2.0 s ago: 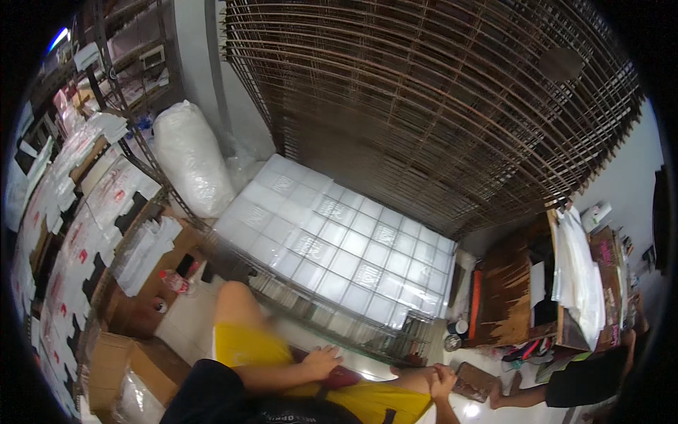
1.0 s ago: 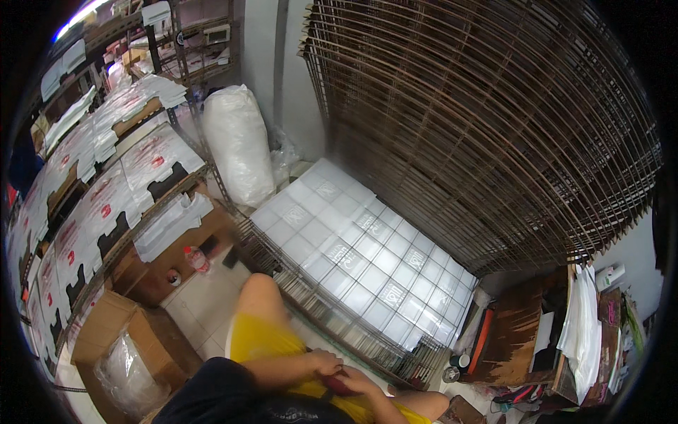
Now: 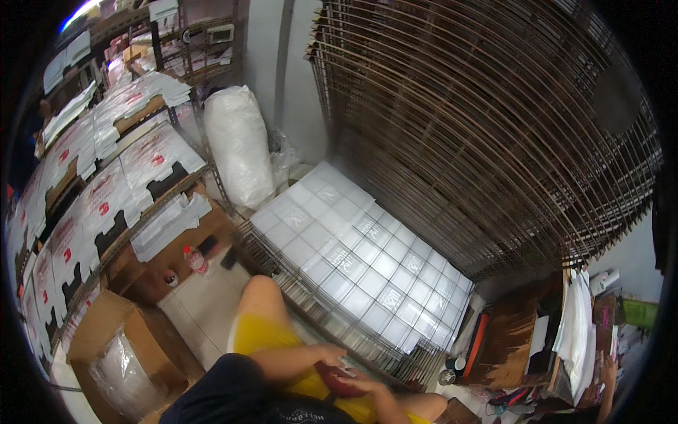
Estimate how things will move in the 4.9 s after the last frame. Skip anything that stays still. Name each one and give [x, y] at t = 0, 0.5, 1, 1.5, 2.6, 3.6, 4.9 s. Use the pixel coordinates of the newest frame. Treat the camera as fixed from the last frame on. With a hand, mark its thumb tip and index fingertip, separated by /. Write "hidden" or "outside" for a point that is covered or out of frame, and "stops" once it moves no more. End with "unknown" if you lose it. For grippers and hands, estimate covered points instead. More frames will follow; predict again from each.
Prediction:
small folded white paper: [346, 367] [336, 361] [335, 361] [342, 366] [358, 375] hidden [347, 368]
left hand: [343, 368]/[345, 355] [327, 363]/[330, 351] [326, 361]/[325, 350] [331, 370]/[327, 362] [337, 377]/[342, 370] [344, 370]/[345, 367] [337, 377]/[341, 373]
right hand: [340, 380]/[338, 369] [332, 377]/[343, 361] [338, 368]/[346, 360] [345, 365]/[352, 358] [354, 369]/[361, 361] [344, 358]/[350, 353] [346, 370]/[353, 364]

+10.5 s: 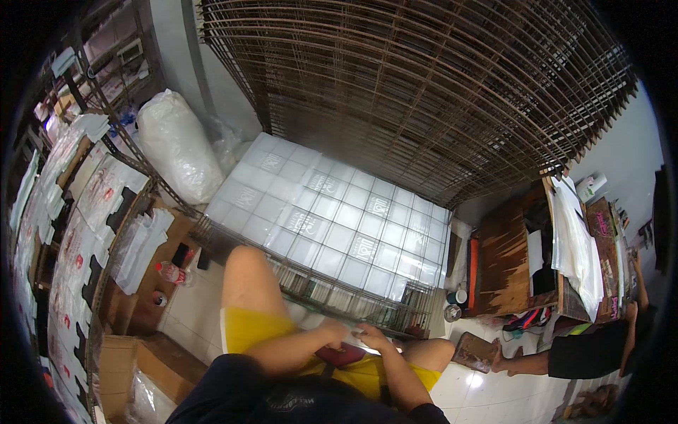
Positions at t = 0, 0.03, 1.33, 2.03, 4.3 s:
small folded white paper: [357, 341] [356, 341] [352, 336] [352, 337] [344, 330]
left hand: [334, 346]/[335, 339] [333, 345]/[334, 339] [333, 347]/[331, 342] [334, 349]/[334, 340] [345, 340]/[345, 329]
right hand: [351, 334]/[357, 326] [351, 333]/[357, 325] [351, 331]/[357, 325] [351, 331]/[357, 325] [637, 203]/[643, 189]

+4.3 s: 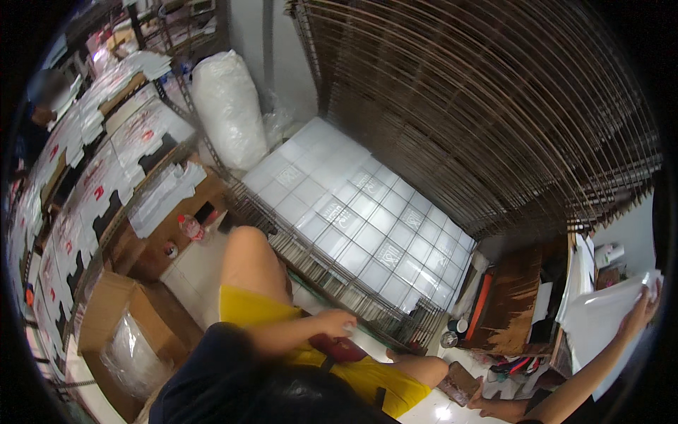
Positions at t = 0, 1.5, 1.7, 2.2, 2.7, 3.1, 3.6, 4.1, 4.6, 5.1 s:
translucent plastic bag with white logo: [604, 323] [283, 226] [283, 239] [281, 241] [297, 205] [355, 186] [365, 187] stops
left hand: [348, 337]/[351, 326] [230, 222]/[230, 213] [232, 234]/[230, 225] [229, 235]/[229, 227] [232, 193]/[235, 185] [300, 238]/[312, 213] [314, 254]/[321, 233] stops

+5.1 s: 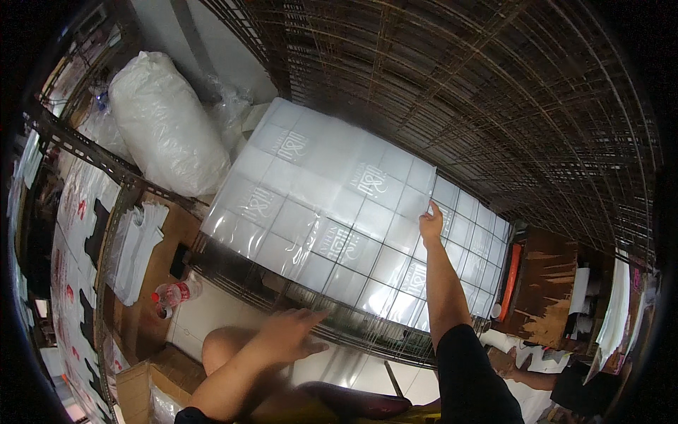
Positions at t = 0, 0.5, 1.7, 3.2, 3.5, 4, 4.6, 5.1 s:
translucent plastic bag with white logo: hidden hidden [631, 327] [510, 373] [373, 264] [343, 255] [340, 247] [340, 241]
left hand: [326, 348]/[327, 310] [331, 345]/[332, 307] [349, 389]/[349, 367] [421, 321]/[428, 305] [256, 255]/[259, 245] [262, 264]/[259, 257] [259, 262]/[255, 254] [261, 256]/[256, 249]
right hand: [421, 217]/[429, 202] [472, 275]/[482, 259] [617, 366]/[613, 362] [593, 369]/[612, 337] [469, 288]/[468, 269] [408, 273]/[409, 260] [406, 266]/[407, 257] [408, 263]/[409, 256]

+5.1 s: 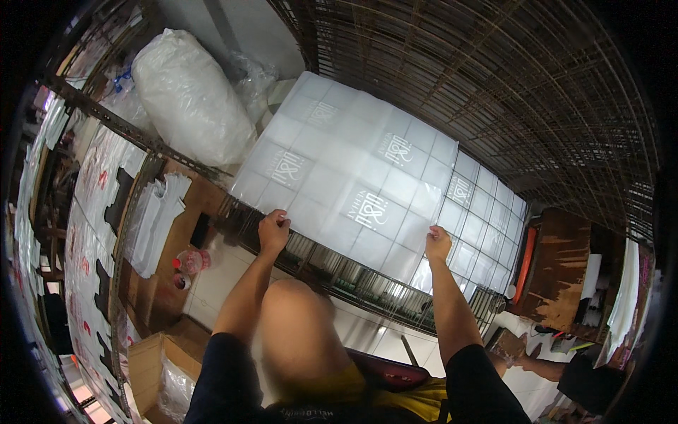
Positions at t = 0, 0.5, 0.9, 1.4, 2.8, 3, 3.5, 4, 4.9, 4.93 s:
translucent plastic bag with white logo: hidden hidden hidden hidden [625, 295] [628, 297] hidden [559, 400] [499, 222] [498, 218]
left hand: [288, 221]/[284, 214] [287, 219]/[283, 212] [283, 221]/[276, 212] [249, 246]/[240, 236] [411, 362]/[410, 342] [417, 359]/[418, 341] [548, 356]/[535, 364] [499, 298]/[514, 330] [435, 196]/[434, 177] [434, 193]/[434, 173]
right hand: [430, 234]/[431, 227] [429, 235]/[430, 229] [428, 237]/[432, 232] [515, 284]/[520, 279] [627, 315]/[629, 313] [633, 324]/[636, 320] unknown

